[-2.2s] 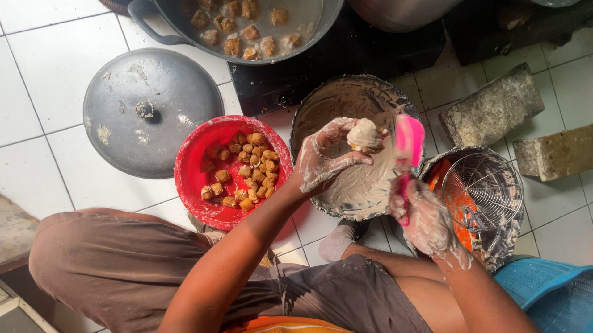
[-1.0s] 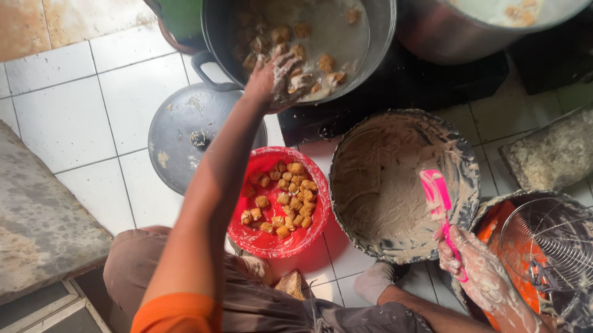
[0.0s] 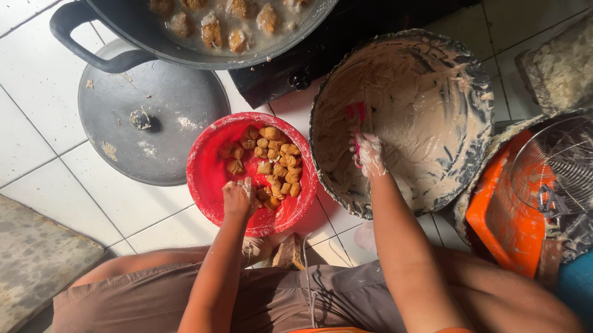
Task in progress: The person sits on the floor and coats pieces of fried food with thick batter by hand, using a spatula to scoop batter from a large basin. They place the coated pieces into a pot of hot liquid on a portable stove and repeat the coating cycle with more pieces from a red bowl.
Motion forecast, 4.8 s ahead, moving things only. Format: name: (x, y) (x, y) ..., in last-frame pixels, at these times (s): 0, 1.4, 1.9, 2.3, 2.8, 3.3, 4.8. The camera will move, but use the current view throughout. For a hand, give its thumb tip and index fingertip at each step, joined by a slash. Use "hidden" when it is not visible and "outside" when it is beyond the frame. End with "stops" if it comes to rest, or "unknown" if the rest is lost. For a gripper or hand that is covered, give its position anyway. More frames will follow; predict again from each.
pink spatula: (358, 130) (442, 174) (426, 166) (431, 165) (466, 169) (462, 184) (409, 136)
fried tofu piece: hidden (408, 191) (399, 190) (396, 139) (417, 161) (415, 176) hidden
left hand: (253, 195)/(246, 179) (403, 193)/(410, 190) (390, 185)/(393, 192) (393, 145)/(390, 146) (410, 182)/(414, 144) (413, 203)/(415, 154) (271, 122)/(260, 98)
right hand: (353, 126)/(348, 125) (422, 202)/(430, 181) (411, 190)/(415, 175) (440, 181)/(430, 176) (462, 185)/(460, 175) (457, 200)/(459, 189) (406, 147)/(405, 134)

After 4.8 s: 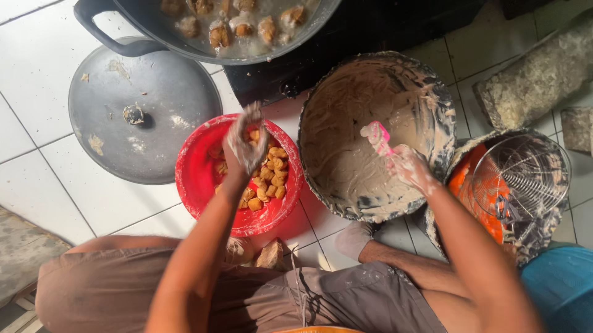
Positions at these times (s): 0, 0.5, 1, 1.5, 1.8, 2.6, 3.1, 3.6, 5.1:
pink spatula: (385, 148) (351, 130) (362, 114) (423, 155) (430, 174) (411, 161) (429, 164) (441, 168) (389, 141)
fried tofu piece: hidden hidden hidden hidden hidden (385, 182) (395, 183) (403, 191) (309, 138)
left hand: (262, 124)/(253, 101) (241, 182)/(231, 165) (237, 171)/(226, 155) (267, 140)/(251, 126) (250, 141)/(238, 130) (376, 209)/(379, 190) (388, 187)/(393, 186) (405, 196)/(404, 192) (312, 154)/(309, 123)
right hand: (383, 157)/(383, 147) (349, 123)/(346, 121) (361, 117)/(358, 114) (438, 165)/(430, 177) (434, 191)/(433, 194) (391, 188)/(394, 173) (408, 187)/(411, 176) (422, 192)/(427, 182) (404, 133)/(390, 140)

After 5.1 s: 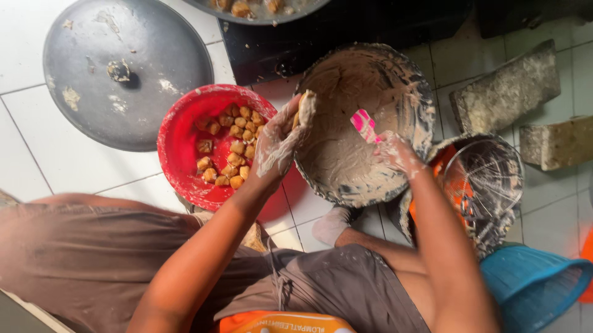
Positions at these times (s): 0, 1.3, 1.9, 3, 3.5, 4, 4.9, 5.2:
pink spatula: (372, 135) (389, 113) (431, 160) (416, 160) (378, 178) (365, 189) (357, 133) (350, 123)
fried tofu piece: (303, 111) (321, 105) (388, 151) (358, 140) (267, 2) hidden hidden hidden
left hand: (305, 127)/(304, 98) (313, 118)/(318, 100) (384, 172)/(393, 128) (366, 156)/(363, 124) (277, 19)/outside (232, 55)/(224, 20) (215, 156)/(197, 128) (216, 147)/(194, 130)
right hand: (387, 128)/(373, 135) (395, 125)/(389, 124) (438, 176)/(438, 166) (431, 179)/(431, 166) (390, 196)/(386, 187) (373, 201)/(368, 182) (354, 130)/(349, 129) (349, 118)/(344, 118)

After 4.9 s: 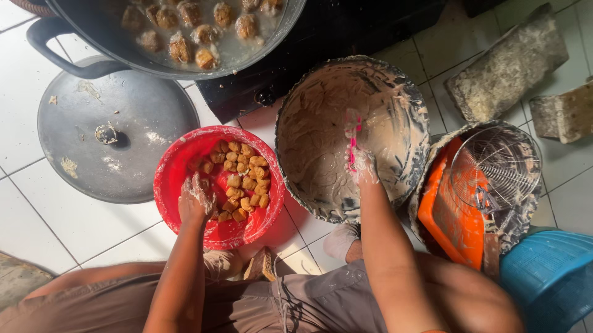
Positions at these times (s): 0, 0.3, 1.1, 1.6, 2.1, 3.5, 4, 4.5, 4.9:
pink spatula: (353, 141) (345, 130) (345, 115) (374, 118) (405, 163) (425, 164) (425, 165) (413, 161) (407, 159)
fried tofu piece: hidden hidden (200, 165) (272, 156) (384, 198) (377, 168) (367, 153) (354, 133) (298, 95)
left hand: (216, 190)/(194, 166) (216, 181)/(191, 168) (199, 159)/(192, 161) (270, 151)/(272, 147) (386, 202)/(384, 193) (369, 181)/(372, 135) (375, 173)/(372, 144) (365, 153)/(352, 121) (306, 108)/(288, 75)
right hand: (350, 139)/(344, 138) (342, 127)/(338, 127) (343, 120)/(339, 117) (369, 133)/(374, 127) (392, 194)/(391, 187) (431, 183)/(435, 173) (434, 185)/(425, 179) (423, 181)/(411, 177) (423, 180)/(416, 178)

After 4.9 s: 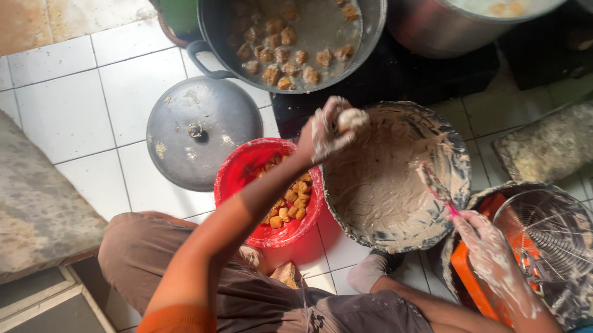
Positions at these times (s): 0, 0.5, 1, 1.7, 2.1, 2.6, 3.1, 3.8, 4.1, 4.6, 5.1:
pink spatula: (444, 200) (439, 207) (398, 173) (374, 161) (389, 152) (388, 187) (397, 168) (447, 146) (461, 190) (431, 197) (433, 200)
fried tofu piece: hidden hidden hidden hidden hidden hidden hidden (322, 180) (431, 220) (404, 219) (396, 171)
left hand: (356, 132)/(347, 103) (309, 57)/(294, 20) (284, 158)/(278, 140) (263, 193)/(256, 187) (262, 189)/(259, 182) (284, 198)/(280, 194) (273, 213)/(272, 197) (320, 178)/(320, 172) (428, 223)/(421, 211) (402, 218)/(412, 217) (395, 180)/(393, 183)
right hand: (459, 222)/(451, 221) (464, 236)/(454, 229) (397, 174)/(392, 176) (374, 154)/(369, 149) (386, 157)/(383, 153) (389, 182)/(385, 180) (400, 158)/(398, 156) (451, 162)/(447, 164) (435, 229)/(452, 208) (415, 227)/(425, 208) (442, 220)/(429, 217)

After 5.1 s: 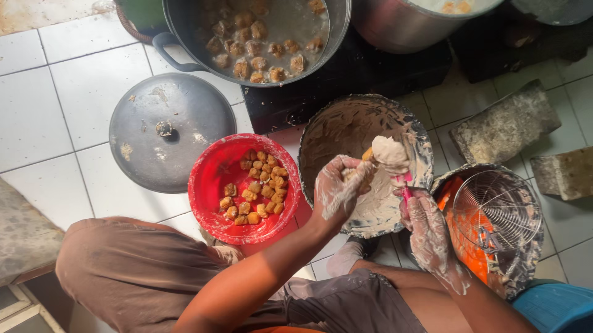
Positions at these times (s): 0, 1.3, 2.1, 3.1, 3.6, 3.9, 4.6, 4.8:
pink spatula: (402, 183) (407, 204) (393, 192) (398, 182) (407, 192) (397, 181) (371, 159) (367, 156)
fried tofu piece: (368, 157) (374, 171) (356, 166) (327, 150) hidden hidden hidden hidden
left hand: (368, 166)/(366, 169) (381, 195)/(379, 154) (363, 180)/(359, 146) (334, 164)/(332, 141) (284, 65)/(270, 26) (273, 134)/(269, 119) (247, 189)/(238, 175) (265, 183)/(264, 164)
right hand: (411, 201)/(399, 199) (417, 219)/(408, 207) (408, 201)/(392, 210) (412, 201)/(414, 190) (421, 211)/(415, 217) (405, 178)/(399, 181) (368, 154)/(365, 156) (366, 154)/(363, 151)

